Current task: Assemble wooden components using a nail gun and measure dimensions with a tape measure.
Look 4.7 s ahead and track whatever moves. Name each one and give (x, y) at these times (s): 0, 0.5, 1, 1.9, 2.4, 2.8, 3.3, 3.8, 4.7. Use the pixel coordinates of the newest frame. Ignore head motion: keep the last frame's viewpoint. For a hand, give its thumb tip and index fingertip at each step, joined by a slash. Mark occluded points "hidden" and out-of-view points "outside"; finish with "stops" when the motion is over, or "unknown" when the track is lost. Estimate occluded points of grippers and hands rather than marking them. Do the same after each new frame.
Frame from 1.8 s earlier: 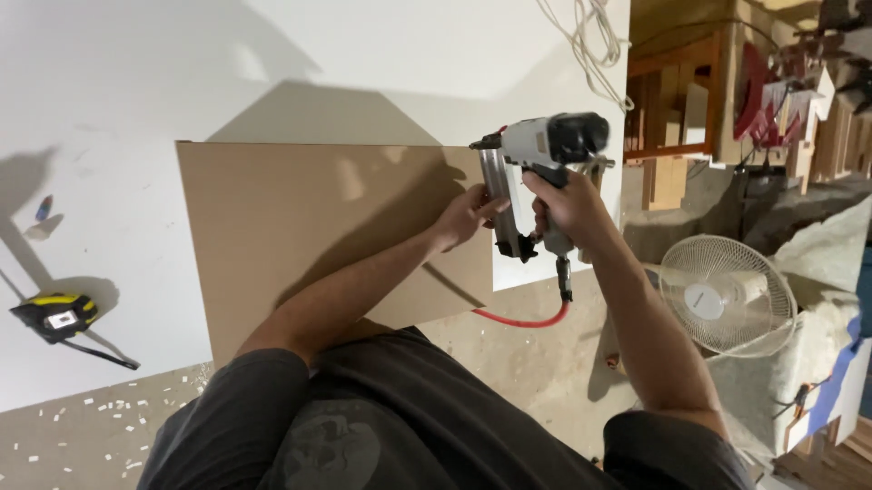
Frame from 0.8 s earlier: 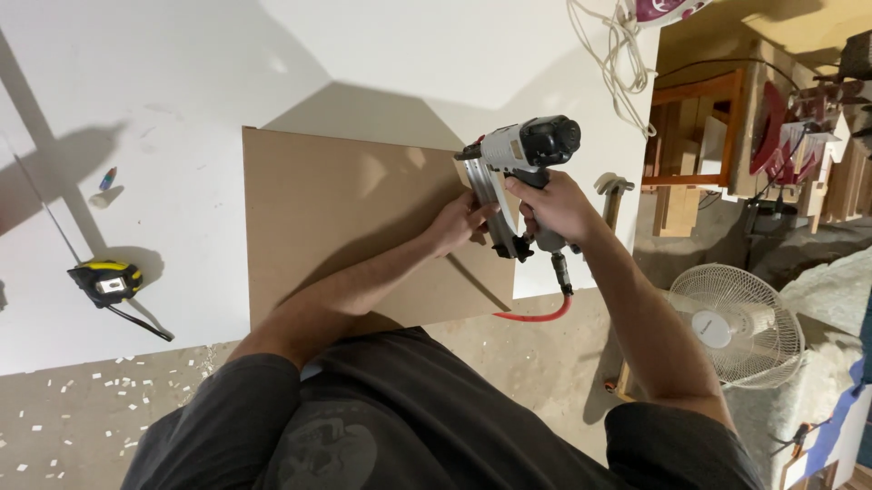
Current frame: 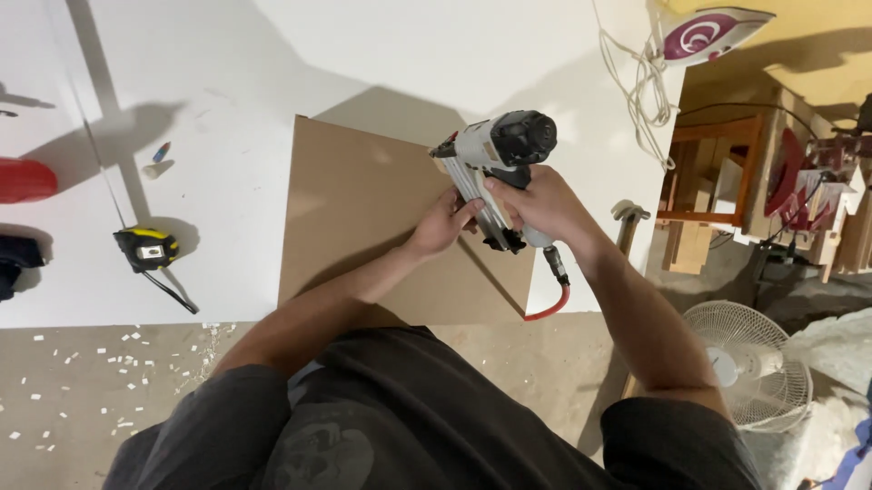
pneumatic nail gun: (493, 166) (480, 162) (479, 162) (394, 151) (386, 151) (537, 202) (641, 270) (618, 239) (626, 299)
left hand: (484, 198)/(474, 201) (485, 192)/(473, 195) (480, 192)/(472, 191) (430, 178)/(430, 181) (426, 173)/(424, 168) (437, 191)/(428, 175) (474, 249)/(469, 226) (382, 333)/(370, 328) (325, 321)/(279, 306)
right hand: (486, 184)/(511, 219) (478, 180)/(505, 215) (473, 176)/(504, 216) (410, 165)/(446, 198) (408, 160)/(444, 199) (527, 220)/(534, 244) (590, 270)/(601, 271) (561, 222)/(573, 215) (561, 208)/(551, 193)

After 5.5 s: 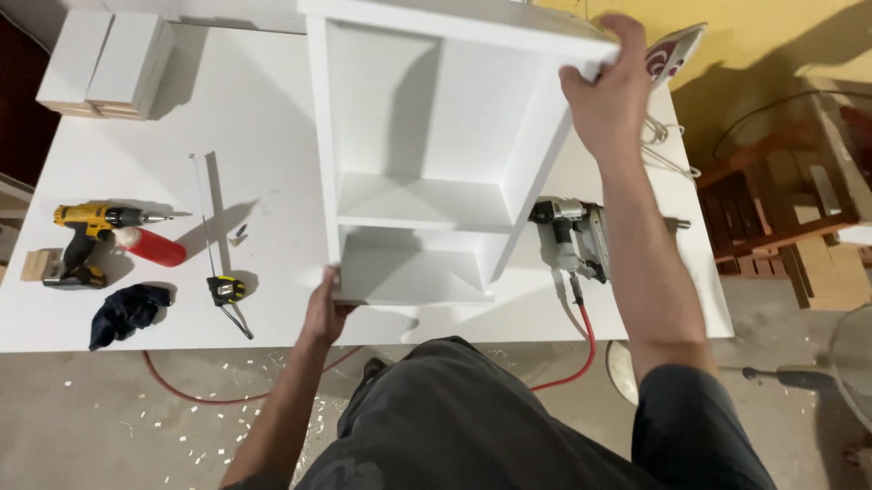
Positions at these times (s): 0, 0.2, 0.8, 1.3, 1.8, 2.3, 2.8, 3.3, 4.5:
white cabinet with brown back panel: (436, 163) (446, 174) (424, 182) (423, 182) (438, 192) (439, 185) (322, 345) outside hidden
left hand: (328, 269)/(355, 270) (363, 298)/(361, 302) (370, 290)/(369, 288) (367, 292)/(366, 287) (366, 244)/(331, 229) (354, 232)/(335, 222) (317, 480)/outside outside unknown
right hand: (568, 73)/(603, 20) (554, 72)/(567, 65) (535, 98)/(555, 67) (533, 134)/(555, 98) (552, 175)/(569, 157) (492, 230)/(508, 242) (397, 312)/(432, 314) outside unknown

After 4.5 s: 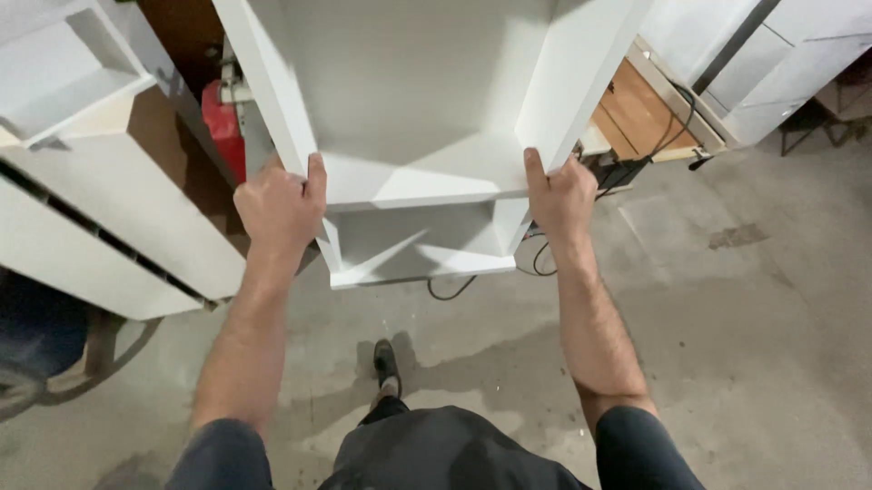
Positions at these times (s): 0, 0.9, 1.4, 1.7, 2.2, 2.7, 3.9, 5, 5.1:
white cabinet with brown back panel: (425, 129) outside outside outside outside (480, 11) hidden hidden hidden
left hand: (320, 161)/(300, 203) outside outside outside outside (505, 166)/(506, 165) outside unknown
right hand: (532, 152)/(547, 172) outside outside outside outside (507, 264)/(505, 274) outside outside unknown

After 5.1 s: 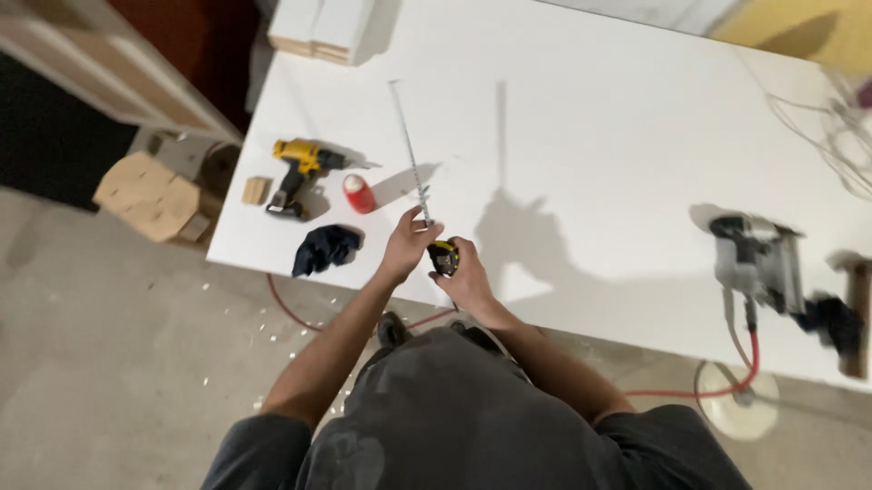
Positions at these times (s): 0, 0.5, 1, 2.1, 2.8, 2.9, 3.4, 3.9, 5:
yellow and black tape measure: (443, 256) (458, 241) (355, 269) outside outside outside outside outside hidden
left hand: (443, 225)/(419, 210) (465, 203)/(471, 198) (311, 245)/(316, 241) outside outside outside outside outside outside
right hand: (430, 275)/(451, 241) (471, 234)/(457, 237) (373, 259)/(360, 264) outside outside outside outside outside outside

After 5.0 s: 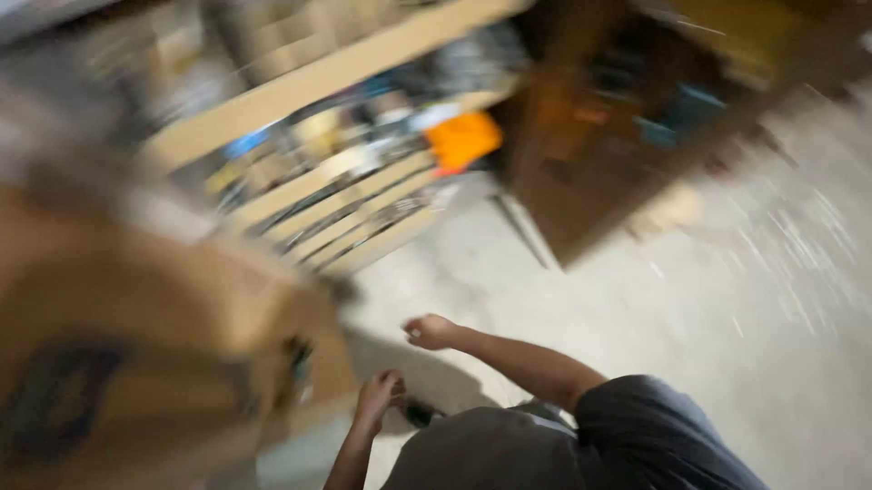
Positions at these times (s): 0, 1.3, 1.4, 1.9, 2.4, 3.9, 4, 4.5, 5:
left hand: (397, 374)/(404, 376) outside outside outside outside outside outside outside outside
right hand: (407, 340)/(404, 331) outside outside outside outside outside outside outside outside

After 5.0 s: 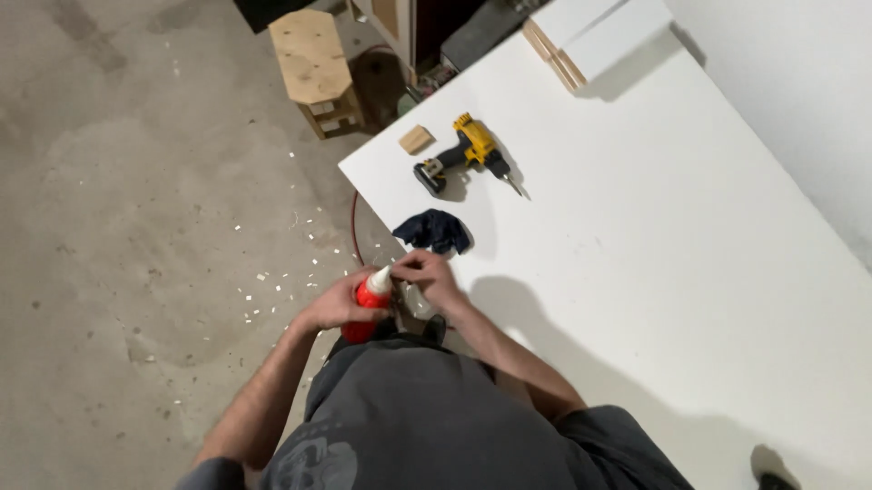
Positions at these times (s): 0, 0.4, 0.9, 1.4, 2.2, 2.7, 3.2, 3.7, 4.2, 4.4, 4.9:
red glue bottle: (368, 306) (256, 268) outside outside outside outside outside outside hidden hidden hidden
white glue bottle cap: (386, 274) (243, 225) outside outside outside outside hidden hidden hidden hidden hidden
small blue driver bit: (398, 278) (277, 230) (37, 89) hidden hidden hidden hidden hidden hidden hidden hidden
left hand: (387, 322)/(388, 289) (273, 271)/(269, 243) outside outside outside outside outside outside outside outside outside
right hand: (391, 268)/(396, 264) (267, 221)/(273, 232) (24, 78)/(19, 80) outside outside outside outside unknown

